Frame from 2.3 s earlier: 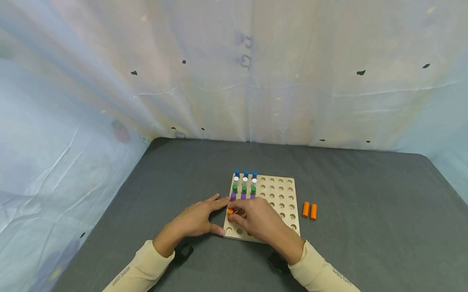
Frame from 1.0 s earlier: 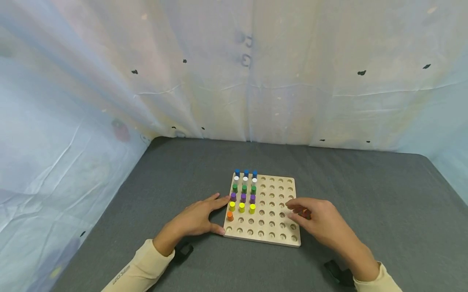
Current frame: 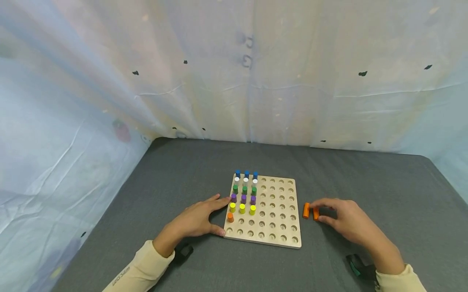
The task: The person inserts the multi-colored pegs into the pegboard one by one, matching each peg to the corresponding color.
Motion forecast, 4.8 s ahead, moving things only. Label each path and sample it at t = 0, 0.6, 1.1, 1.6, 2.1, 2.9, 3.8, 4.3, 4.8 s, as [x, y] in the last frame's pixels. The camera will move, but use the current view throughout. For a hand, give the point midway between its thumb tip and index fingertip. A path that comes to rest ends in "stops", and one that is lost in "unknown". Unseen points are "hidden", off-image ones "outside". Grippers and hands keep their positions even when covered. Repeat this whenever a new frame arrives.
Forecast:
orange peg: [316, 213] [324, 214] [323, 216] [322, 209] [322, 204] [318, 205] [269, 208] [249, 213] [242, 215]
right hand: [311, 215] [311, 215] [314, 218] [315, 211] [316, 207] [312, 207] [263, 213] [243, 217] [235, 219]

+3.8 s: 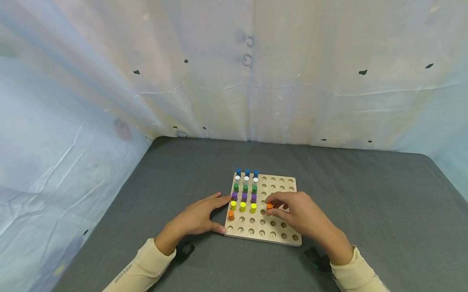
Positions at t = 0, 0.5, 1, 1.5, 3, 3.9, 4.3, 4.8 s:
orange peg: [270, 207] [250, 211] [242, 214] stops
right hand: [264, 211] [244, 215] [236, 217] [238, 220] [303, 211] [299, 212] [300, 210] [302, 206]

